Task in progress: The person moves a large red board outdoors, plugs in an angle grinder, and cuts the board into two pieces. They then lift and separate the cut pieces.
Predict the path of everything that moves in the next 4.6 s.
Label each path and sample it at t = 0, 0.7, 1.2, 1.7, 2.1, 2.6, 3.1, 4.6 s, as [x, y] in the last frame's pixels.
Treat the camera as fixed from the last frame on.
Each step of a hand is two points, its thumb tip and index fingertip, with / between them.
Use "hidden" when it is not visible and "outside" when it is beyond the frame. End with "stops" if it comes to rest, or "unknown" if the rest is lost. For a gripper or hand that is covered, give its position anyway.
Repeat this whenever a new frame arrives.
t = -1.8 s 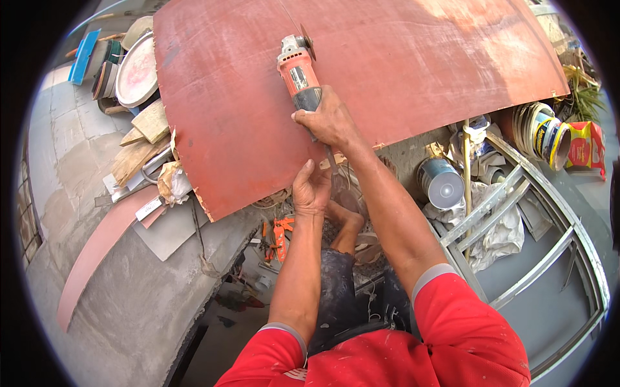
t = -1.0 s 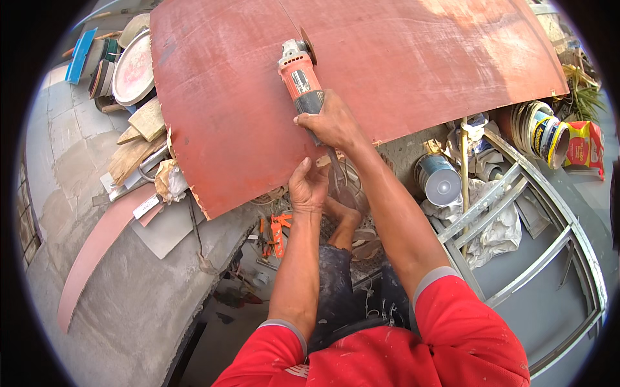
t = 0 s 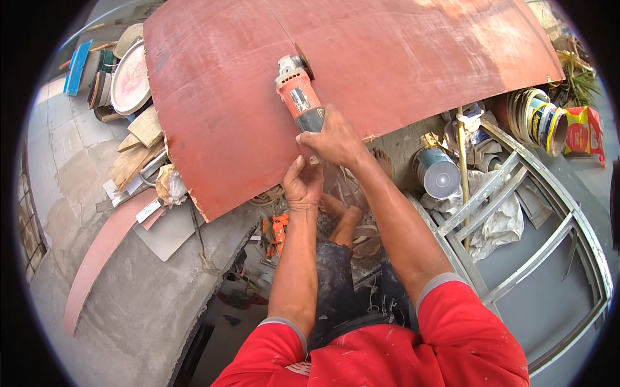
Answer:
orange angle grinder: [300, 96] [307, 109] [312, 117] [316, 126] [320, 135] [327, 149] [333, 161] [341, 176]
right hand: [306, 137]/[325, 123] [313, 152]/[333, 137] [318, 161]/[338, 144] [322, 172]/[342, 155] [326, 180]/[344, 160] [332, 196]/[351, 174] [337, 209]/[354, 185] [343, 228]/[358, 194]

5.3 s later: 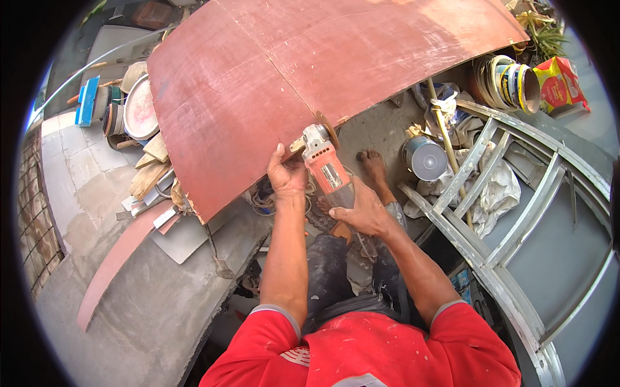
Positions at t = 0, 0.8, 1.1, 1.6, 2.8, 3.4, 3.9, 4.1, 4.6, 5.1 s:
orange angle grinder: [326, 168] [304, 162] [313, 154] [316, 153] [392, 82] [427, 18] [199, 35] [149, 98] [194, 151] [238, 135]
small red board section: [227, 108] [220, 110] [221, 104] [222, 103] [199, 94] [222, 94] [242, 96] stops
left hand: [279, 146]/[286, 141] [269, 150]/[279, 137] [266, 146]/[276, 138] [268, 142]/[277, 140] [232, 119]/[235, 117] [244, 148]/[247, 153] [303, 155]/[274, 142] [328, 189]/[302, 189] [333, 200]/[316, 199] [328, 193]/[317, 187]
right hand: [333, 210]/[345, 180] [320, 214]/[333, 173] [324, 204]/[340, 175] [326, 201]/[341, 176] [381, 173]/[390, 126] [427, 149]/[421, 96] [263, 56]/[277, 46] [218, 88]/[234, 73] [234, 138]/[247, 103] [268, 136]/[277, 100]

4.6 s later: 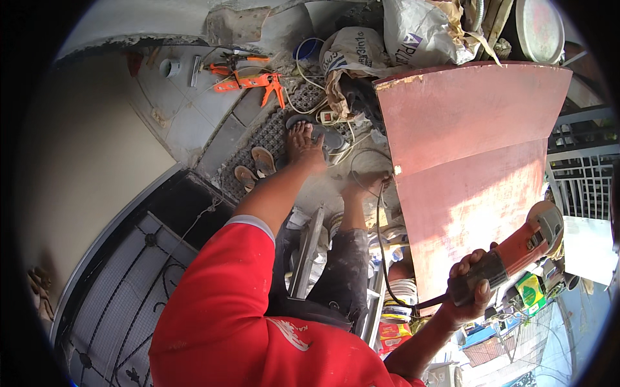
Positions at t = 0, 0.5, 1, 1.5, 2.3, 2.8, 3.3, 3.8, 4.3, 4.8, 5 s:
orange angle grinder: [515, 252] [482, 214] [407, 192] [252, 147] [231, 107] [233, 105] stops
small red board section: [475, 111] [475, 111] [475, 111] [475, 111] [475, 111] [475, 111] [475, 111] [475, 111] [475, 111] [490, 133] [528, 162]
large red board section: [475, 213] [475, 213] [475, 213] [475, 213] [475, 213] [475, 213] [475, 213] [475, 213] [475, 213] [474, 229] [484, 242]
left hand: [323, 163]/[322, 133] [320, 135]/[327, 119] [349, 191]/[354, 175] [278, 154]/[290, 137] [259, 146]/[267, 144] [265, 146]/[272, 144] [267, 147]/[275, 145] [259, 155]/[264, 153] [377, 118]/[363, 107] [415, 114]/[411, 104] [491, 137]/[484, 117]
right hand: [484, 283]/[493, 244] [460, 251]/[473, 227] [384, 237]/[410, 212] [288, 179]/[298, 153] [257, 111]/[252, 98] [259, 105]/[252, 94] [257, 100]/[251, 90] [264, 141]/[266, 132] [418, 220]/[413, 224] [416, 223]/[406, 209] [420, 243]/[418, 230]

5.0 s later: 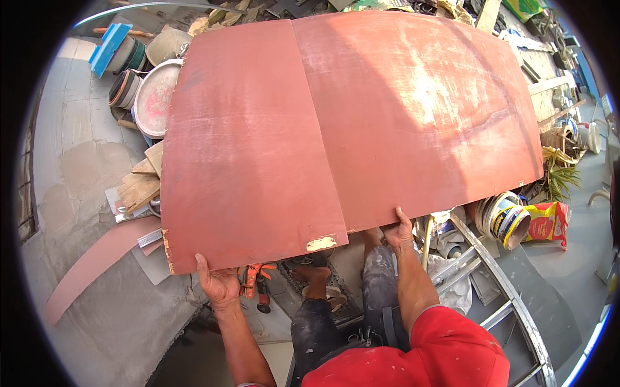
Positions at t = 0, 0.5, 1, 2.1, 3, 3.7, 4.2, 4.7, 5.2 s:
small red board section: [247, 140] [167, 111] [209, 126] [145, 137] [251, 136] [188, 117] [99, 18] hidden [107, 96]
large red board section: [421, 111] [512, 123] [562, 80] [548, 57] [523, 22] [516, 37] [526, 83] [525, 101] [519, 88]
left hand: [195, 254]/[201, 236] [61, 309]/[62, 276] [170, 382]/[160, 346] [89, 341]/[81, 303] [244, 266]/[251, 255] [150, 275]/[162, 261] unknown
right hand: [400, 206]/[393, 199] [498, 217]/[494, 203] unknown

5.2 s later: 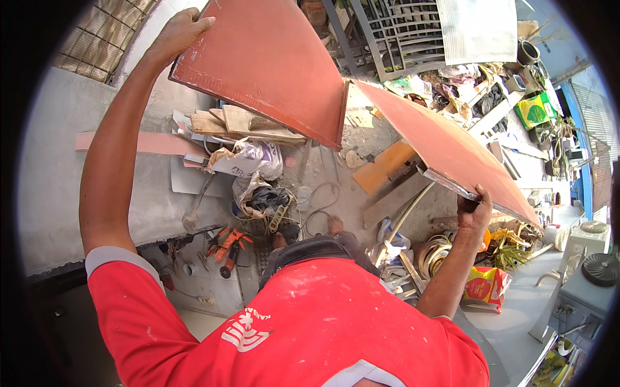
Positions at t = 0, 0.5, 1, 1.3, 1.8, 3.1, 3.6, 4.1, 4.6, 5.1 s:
small red board section: [266, 68] [280, 43] [264, 76] [302, 44] [301, 45] [271, 117] [255, 122] [274, 151] [277, 138] [274, 108]
large red board section: [446, 150] [453, 151] [451, 152] [453, 150] [454, 161] [452, 164] [456, 153] [456, 148] [469, 144] [468, 172]
left hand: [211, 21]/[207, 25] outside [182, 37]/[185, 45] [233, 17]/[231, 4] outside [181, 101]/[182, 107] [200, 168]/[192, 164] [200, 170]/[201, 171] [203, 179]/[200, 163] [200, 93]/[202, 68]
right hand: [478, 186]/[478, 185] [489, 187]/[489, 187] [491, 187]/[490, 185] [499, 189]/[499, 187] [495, 205]/[495, 202] [482, 202]/[482, 200] [497, 183]/[496, 181] [500, 177]/[499, 175] [514, 158]/[508, 155] [528, 198]/[526, 195]

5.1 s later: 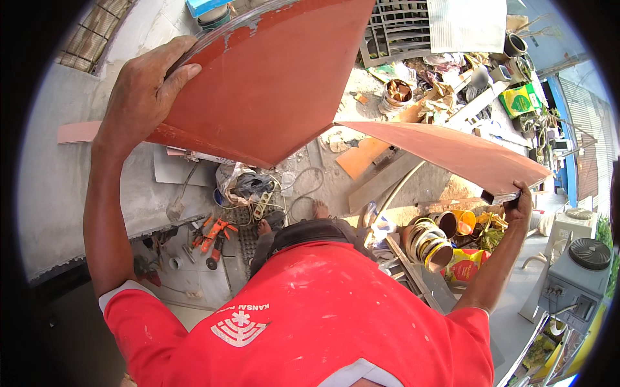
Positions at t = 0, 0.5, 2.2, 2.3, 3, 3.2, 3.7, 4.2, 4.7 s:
small red board section: [271, 82] [289, 102] [264, 174] [267, 175] [279, 162] [271, 158] [278, 157] stops
large red board section: [455, 155] [459, 177] [434, 111] [433, 110] [435, 96] [434, 94] [458, 104] [452, 104] [429, 117]
left hand: [195, 66]/[198, 40] [290, 40]/[279, 30] [217, 203]/[208, 190] [220, 207]/[213, 195] [256, 190]/[250, 178] [247, 162]/[236, 140] [427, 75]/[424, 56] [413, 82]/[405, 72] [370, 88]/[369, 76]
right hand: [516, 180]/[514, 177] [506, 200]/[503, 198] [422, 69]/[418, 81] [418, 70]/[415, 81] [388, 45]/[388, 64] [388, 41]/[385, 62] [388, 52]/[389, 63] [465, 109]/[458, 114] [537, 122]/[534, 126]

